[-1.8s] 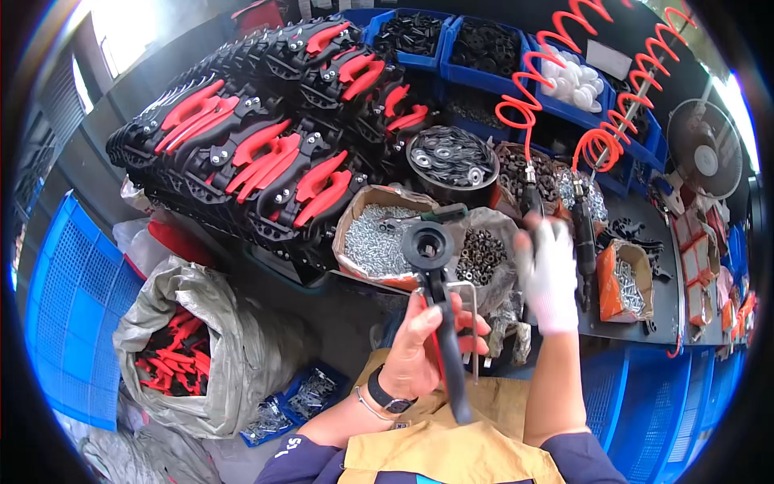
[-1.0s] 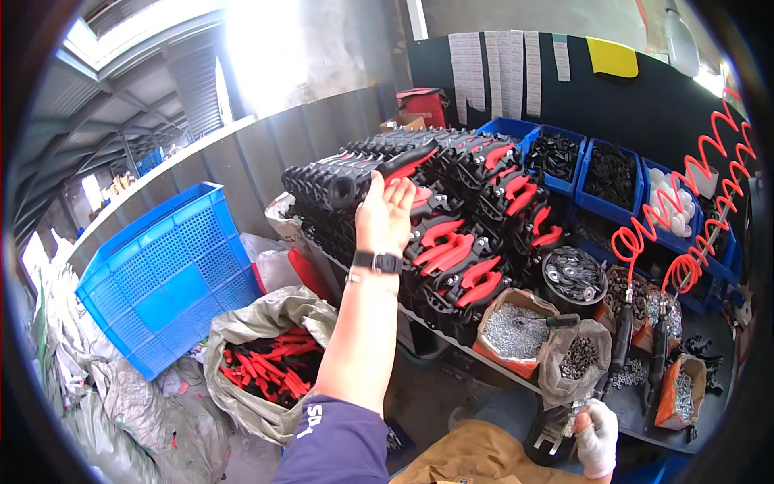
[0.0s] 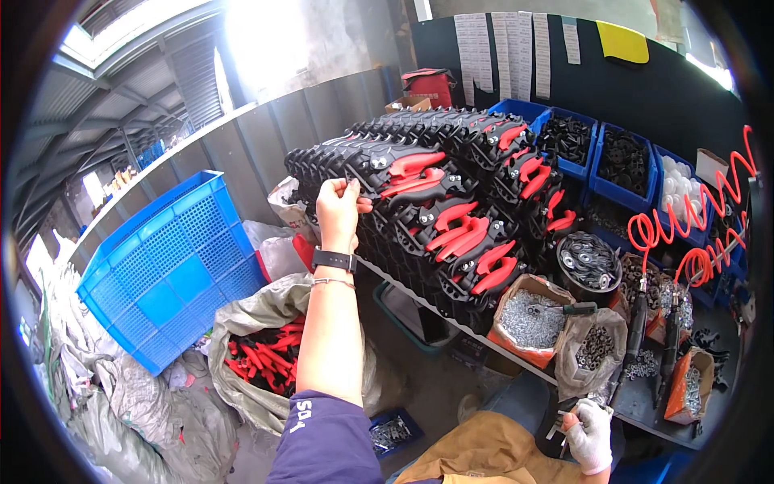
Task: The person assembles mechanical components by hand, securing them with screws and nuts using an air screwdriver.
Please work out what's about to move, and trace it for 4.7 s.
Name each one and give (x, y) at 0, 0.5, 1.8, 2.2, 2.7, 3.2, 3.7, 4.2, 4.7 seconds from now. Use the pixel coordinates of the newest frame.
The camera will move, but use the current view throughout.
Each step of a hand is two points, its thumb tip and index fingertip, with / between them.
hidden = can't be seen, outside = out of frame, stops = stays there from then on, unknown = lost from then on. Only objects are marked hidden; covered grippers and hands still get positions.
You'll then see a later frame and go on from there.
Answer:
black tool body with red handle: hidden hidden (472, 330) (541, 323) (528, 298) stops
curved black lever handle: hidden hidden hidden hidden hidden (557, 367) (556, 381) (580, 388) (587, 392)
metal hex key: (566, 433) (586, 414) hidden hidden hidden hidden hidden (603, 354) (611, 352)
left hand: (354, 178)/(350, 180) (251, 256)/(252, 255) (454, 340)/(459, 311) (546, 300)/(551, 272) (574, 405)/(584, 400) (559, 364)/(565, 324) (566, 362)/(569, 329) (590, 341)/(599, 335) (591, 350)/(598, 339)
right hand: (564, 417)/(569, 428) (586, 410)/(591, 422) (587, 410)/(589, 416) (649, 426)/(650, 429) unknown

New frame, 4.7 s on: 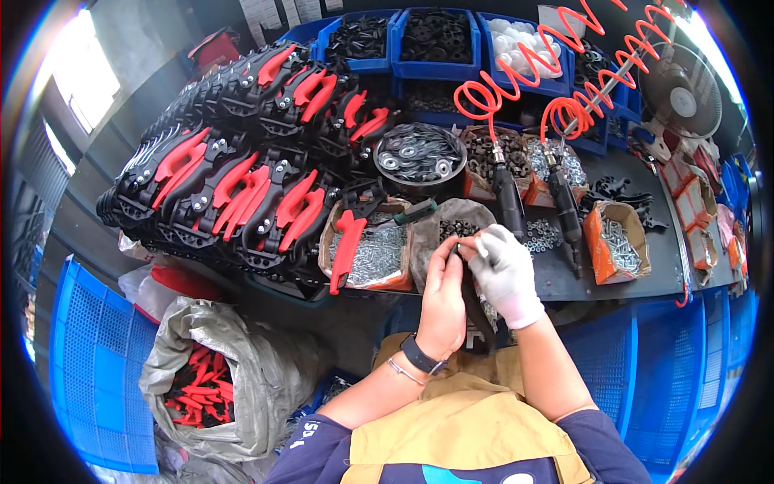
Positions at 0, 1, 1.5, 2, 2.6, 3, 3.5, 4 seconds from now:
black tool body with red handle: (352, 226) (352, 226) (352, 226) (346, 210) (505, 302) (544, 314) (537, 310) (537, 312)
curved black lever handle: (473, 302) (512, 293) (493, 299) (505, 311) (553, 335) (561, 345) (551, 344) (552, 345)
left hand: (452, 256)/(459, 238) (464, 243)/(462, 238) (492, 248)/(495, 233) (362, 219)/(334, 212) (517, 303)/(511, 289) (558, 323)/(545, 295) stops
right hand: (468, 253)/(469, 238) (512, 255)/(505, 248) (505, 247)/(492, 245) (507, 262)/(500, 263) (548, 298)/(540, 294) (557, 311)/(551, 297) (596, 220)/(597, 219) (604, 226)/(601, 221)

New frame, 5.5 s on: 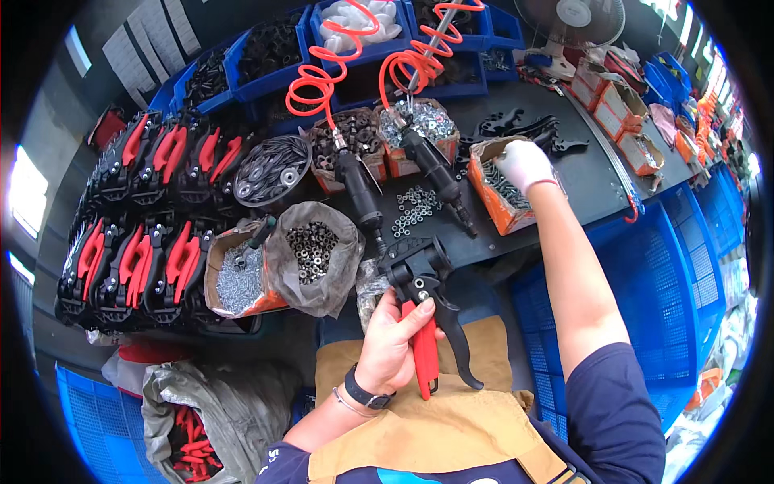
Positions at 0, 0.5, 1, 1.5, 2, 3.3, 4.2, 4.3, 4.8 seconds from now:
black tool body with red handle: (418, 302) (400, 309) (359, 305) (351, 332) (368, 337) (382, 294) (403, 314) (394, 310) (353, 310)
curved black lever handle: (451, 332) (435, 332) (392, 364) (376, 395) (382, 402) (398, 331) (427, 350) (419, 346) (385, 335)
black air screwdriver with short socket: (432, 169) (432, 169) (432, 169) (432, 169) (432, 169) (531, 240) (519, 323) (547, 311) (433, 181)
metal hex key: hidden hidden (444, 223) (411, 321) hidden hidden hidden hidden hidden
left hand: (428, 301)/(421, 282) (383, 286)/(397, 283) (333, 293)/(365, 276) (327, 334)/(375, 306) (342, 329)/(378, 319) (399, 301)/(383, 276) (421, 317)/(411, 292) (410, 312)/(403, 294) (368, 308)/(359, 287)
right hand: (503, 162)/(510, 160) (501, 164)/(504, 158) (447, 223)/(438, 210) (366, 338)/(369, 310) (400, 332)/(379, 310) (518, 243)/(535, 126) (444, 345)/(511, 229) (495, 339)/(559, 230) (405, 194)/(413, 161)

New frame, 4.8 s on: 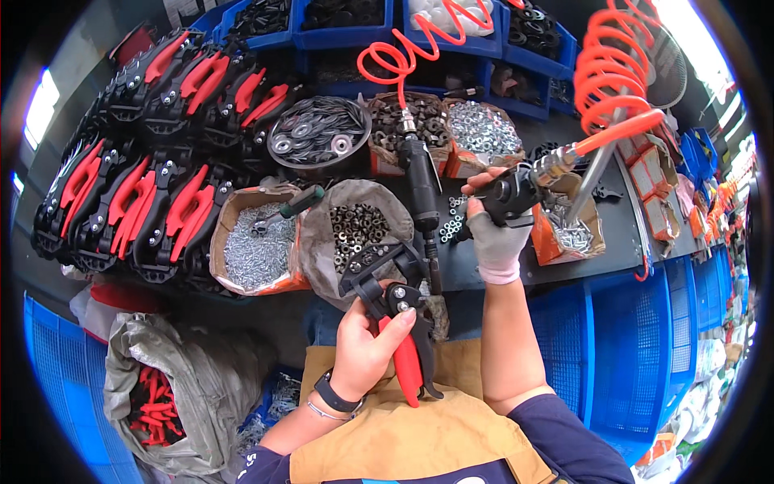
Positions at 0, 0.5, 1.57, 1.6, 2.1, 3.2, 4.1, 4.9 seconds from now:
black tool body with red handle: (393, 312) (376, 304) (419, 321) (422, 323) (423, 330) (362, 309) (375, 310) (446, 322)
curved black lever handle: (422, 345) (410, 337) (438, 366) (441, 369) (440, 374) (367, 374) (415, 350) (461, 372)
black air screwdriver with short socket: (505, 197) (478, 155) (490, 188) (490, 188) (490, 188) (490, 188) (511, 162) (601, 383)
black air screwdriver with long socket: (421, 185) (421, 185) (599, 407) (600, 407) (586, 391) (409, 187) stops
left hand: (410, 313)/(401, 287) (386, 303)/(382, 278) (437, 329)/(429, 310) (438, 330)/(430, 310) (438, 334)/(431, 312) (334, 307)/(392, 303) (402, 321)/(398, 285) (469, 346)/(455, 313)
right hand: (473, 202)/(491, 171) (474, 169)/(491, 142) (548, 441)/(648, 332) (541, 440)/(639, 339) (536, 417)/(622, 288) (402, 310)/(402, 295) (502, 189)/(529, 146) (540, 404)/(622, 337)

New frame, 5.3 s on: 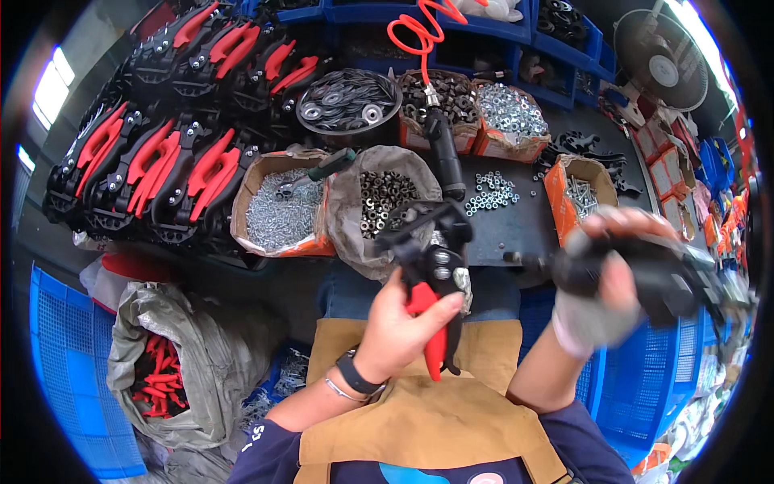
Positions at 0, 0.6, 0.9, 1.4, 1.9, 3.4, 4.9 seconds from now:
black tool body with red handle: (426, 281) (372, 277) (390, 281) (411, 278) (441, 296) (348, 302) (280, 121)
curved black lever handle: (453, 327) (435, 315) (423, 321) (433, 330) (462, 352) (403, 316) hidden
black air screwdriver with short socket: (629, 276) (513, 149) (506, 131) (523, 165) stops
black air screwdriver with long socket: (444, 155) (444, 155) (444, 155) (624, 221) (629, 388) (447, 155) (447, 155)
left hand: (458, 299)/(442, 264) (401, 287)/(397, 254) (418, 295)/(405, 265) (432, 293)/(415, 259) (463, 315)/(446, 285) (365, 349)/(350, 269) (290, 131)/(266, 124)
right hand: (614, 264)/(652, 215) (492, 154)/(503, 147) (480, 147)/(504, 123) (648, 232)/(628, 104) (572, 405)/(685, 301) (502, 416)/(509, 384) (412, 308)/(432, 311)

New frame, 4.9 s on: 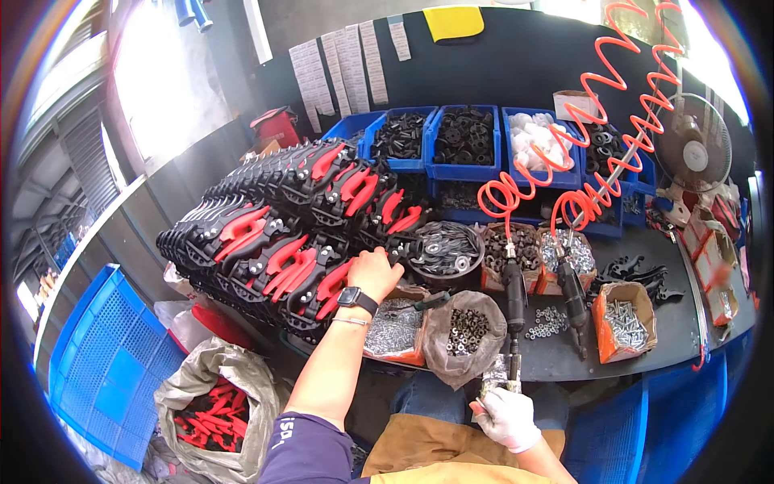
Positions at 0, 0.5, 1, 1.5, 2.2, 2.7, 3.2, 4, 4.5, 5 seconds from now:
black tool body with red handle: hidden hidden hidden hidden (224, 311) (323, 319) (351, 309) (380, 297) (380, 310) (380, 310)
curved black lever handle: hidden hidden hidden hidden hidden hidden hidden hidden (442, 367) (413, 371)
metal hex key: hidden (482, 410) (504, 385) hidden hidden hidden hidden hidden hidden hidden
pile of black lever handles: (635, 275) (635, 275) (635, 275) (635, 275) (635, 275) (636, 281) (643, 291) (633, 280) stops
left hand: (396, 266)/(378, 257) (273, 273)/(266, 270) (234, 428)/(229, 428) (237, 387)/(235, 376) (240, 339)/(213, 322) (330, 342)/(305, 318) (361, 333)/(344, 310) (370, 318)/(363, 297) (431, 329)/(439, 318) (409, 344)/(401, 320)
right hand: (473, 407)/(488, 410) (474, 410)/(487, 411) (497, 389)/(506, 384) (465, 399)/(480, 403) (665, 266)/(664, 264) (624, 268)/(619, 271) (678, 279)/(675, 281) (706, 286)/(705, 279) (473, 420)/(459, 411) (466, 342)/(466, 334)

